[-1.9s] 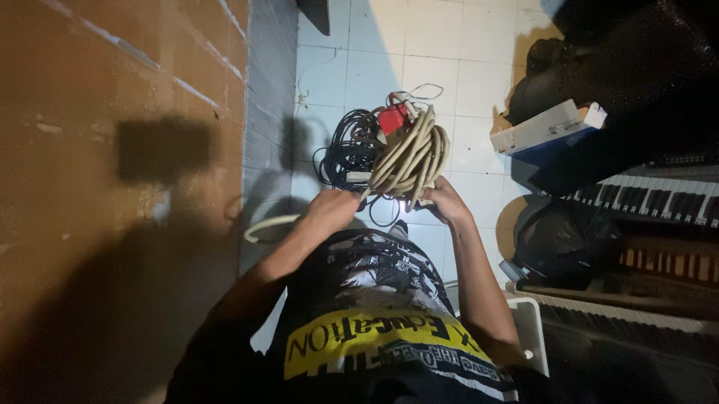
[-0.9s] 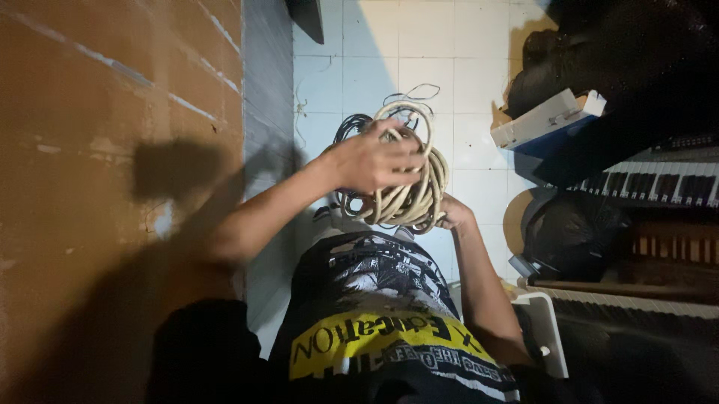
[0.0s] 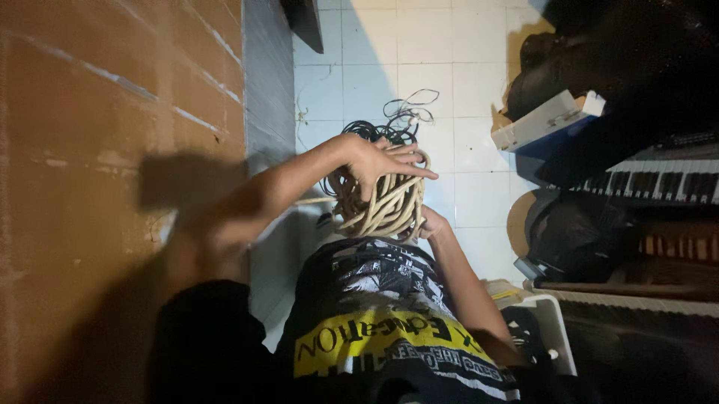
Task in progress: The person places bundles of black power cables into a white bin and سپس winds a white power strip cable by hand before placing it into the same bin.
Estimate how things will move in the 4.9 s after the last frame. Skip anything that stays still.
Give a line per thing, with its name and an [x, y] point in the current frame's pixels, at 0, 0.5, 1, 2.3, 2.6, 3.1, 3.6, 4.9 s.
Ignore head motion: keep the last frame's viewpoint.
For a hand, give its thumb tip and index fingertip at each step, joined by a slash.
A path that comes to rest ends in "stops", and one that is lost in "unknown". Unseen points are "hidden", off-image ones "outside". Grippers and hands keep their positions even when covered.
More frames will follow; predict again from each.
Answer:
coiled white power strip cable: [388, 193] [402, 172] [418, 166] [478, 178] [469, 191] [502, 283] outside outside
left hand: [352, 200]/[434, 178] [405, 187]/[422, 170] [406, 155]/[423, 145] [456, 214]/[460, 161] [439, 222]/[451, 171] [461, 299]/[494, 259] outside/[521, 394] outside
right hand: [404, 205]/[389, 205] [416, 185]/[394, 191] [426, 184]/[405, 194] [453, 213]/[449, 208] [438, 223]/[435, 220] [456, 292]/[454, 290] outside outside

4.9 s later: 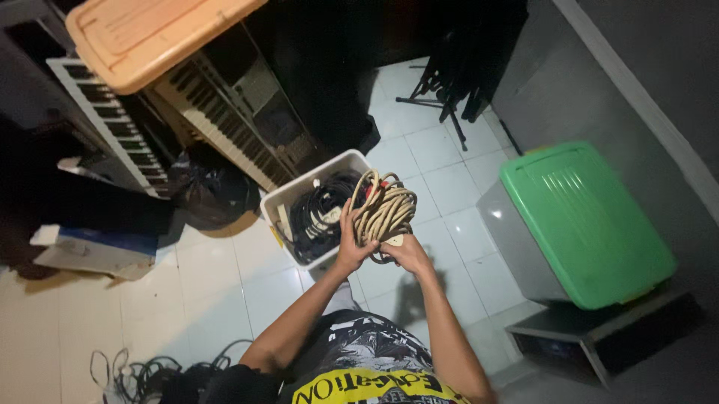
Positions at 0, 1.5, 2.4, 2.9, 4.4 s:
coiled white power strip cable: [383, 211] [353, 179] [339, 174] [346, 179] [349, 180]
left hand: [378, 241]/[361, 206] [361, 194]/[334, 183] [344, 192]/[331, 192] [352, 179]/[337, 170] [346, 199]/[334, 190]
right hand: [379, 244]/[382, 243] [363, 204]/[360, 202] [342, 187]/[347, 175] [354, 206]/[358, 201] [341, 194]/[354, 176]

